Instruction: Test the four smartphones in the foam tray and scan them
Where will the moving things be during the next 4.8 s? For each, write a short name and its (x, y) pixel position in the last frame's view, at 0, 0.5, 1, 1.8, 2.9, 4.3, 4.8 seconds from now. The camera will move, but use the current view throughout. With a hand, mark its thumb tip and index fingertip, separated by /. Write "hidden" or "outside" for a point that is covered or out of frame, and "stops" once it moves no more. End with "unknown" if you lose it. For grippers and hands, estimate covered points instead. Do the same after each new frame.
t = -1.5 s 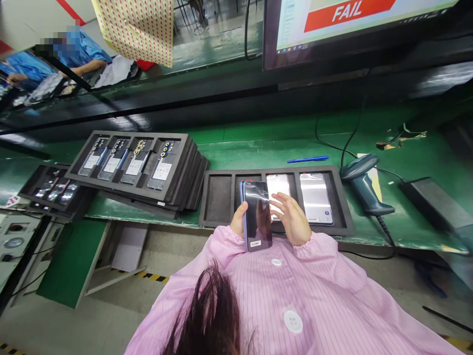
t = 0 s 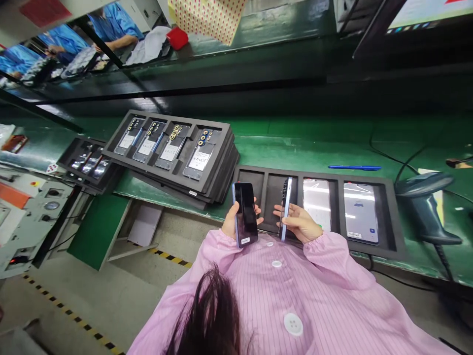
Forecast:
blue smartphone: (285, 209) (279, 193) (278, 198) stops
blue smartphone: (245, 213) (243, 208) (242, 205) (242, 199) (250, 193) stops
left hand: (238, 200)/(254, 200) (231, 190)/(253, 198) (235, 187)/(254, 197) (233, 184)/(253, 192) (242, 177)/(248, 178) (230, 201)/(228, 187) (227, 199)/(226, 189)
right hand: (279, 219)/(280, 205) (268, 206)/(292, 187) (273, 207)/(286, 194) (281, 223)/(277, 213) (273, 222)/(268, 213) (317, 228)/(316, 220) (324, 223)/(319, 219)

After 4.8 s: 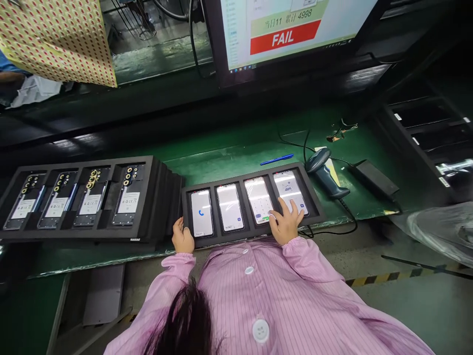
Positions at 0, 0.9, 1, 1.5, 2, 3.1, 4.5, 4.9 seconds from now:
right hand: (272, 216)/(268, 213) (263, 221)/(260, 218) (267, 218)/(264, 216) (283, 215)/(279, 212) (305, 213)/(300, 206) (300, 212)/(295, 207) (294, 213)/(289, 210) (295, 212)/(292, 209)

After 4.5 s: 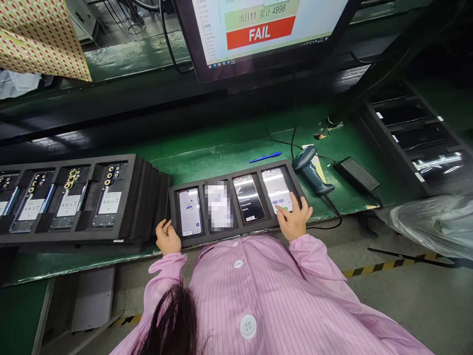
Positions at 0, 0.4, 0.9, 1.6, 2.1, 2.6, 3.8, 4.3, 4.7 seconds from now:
left hand: (170, 227)/(165, 220) (171, 227)/(166, 220) (171, 228)/(169, 221) (180, 228)/(176, 215) (184, 232)/(176, 215) (181, 232)/(176, 217) stops
right hand: (281, 211)/(277, 207) (283, 210)/(280, 207) (237, 226)/(233, 222) (204, 238)/(200, 230) (229, 239)/(225, 233) (226, 230)/(225, 232) (221, 236)/(219, 233) (227, 228)/(229, 220) (225, 225)/(225, 215)

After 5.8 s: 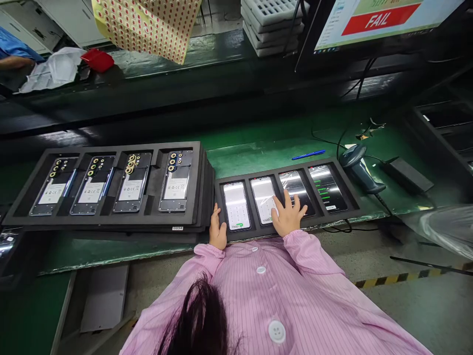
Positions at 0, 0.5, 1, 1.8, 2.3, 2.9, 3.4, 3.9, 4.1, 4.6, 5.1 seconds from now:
right hand: (274, 207)/(272, 198) (270, 224)/(265, 218) (271, 223)/(268, 217) (265, 222)/(261, 213) (267, 225)/(264, 217) (252, 229)/(247, 221) (242, 229)/(240, 224) (242, 226)/(239, 220) (236, 228)/(233, 220) (237, 231)/(234, 225) (233, 235)/(230, 225)

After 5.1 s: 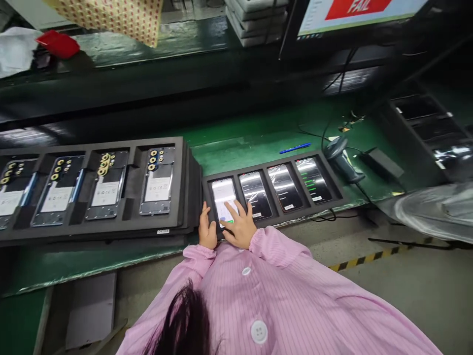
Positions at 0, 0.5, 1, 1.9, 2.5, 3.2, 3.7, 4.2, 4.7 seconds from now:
left hand: (214, 221)/(211, 208) (213, 220)/(211, 208) (213, 220)/(211, 209) (214, 222)/(211, 210) (214, 223)/(211, 210) (212, 221)/(210, 210) (212, 221)/(211, 210) (215, 220)/(211, 206) (214, 223)/(218, 230)
right hand: (224, 233)/(220, 223) (278, 219)/(278, 219) (280, 211)/(279, 209) (235, 226)/(234, 224) (222, 211)/(221, 208) (256, 198)/(254, 197) (273, 191)/(271, 188) (297, 196)/(291, 194) (312, 190)/(305, 196)

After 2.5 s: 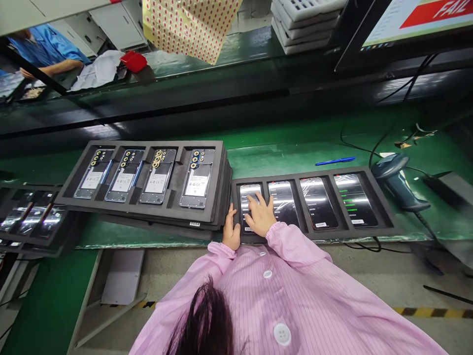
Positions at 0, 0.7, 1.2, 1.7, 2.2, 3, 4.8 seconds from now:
left hand: (237, 224)/(236, 211) (235, 222)/(235, 211) (236, 222)/(236, 211) (239, 222)/(236, 208) (238, 225)/(240, 233) (239, 219)/(227, 212) (403, 83)/(422, 64)
right hand: (247, 215)/(245, 211) (283, 207)/(281, 207) (304, 203)/(301, 200) (331, 213)/(324, 210) (351, 209)/(341, 215) (385, 190)/(395, 183) unknown

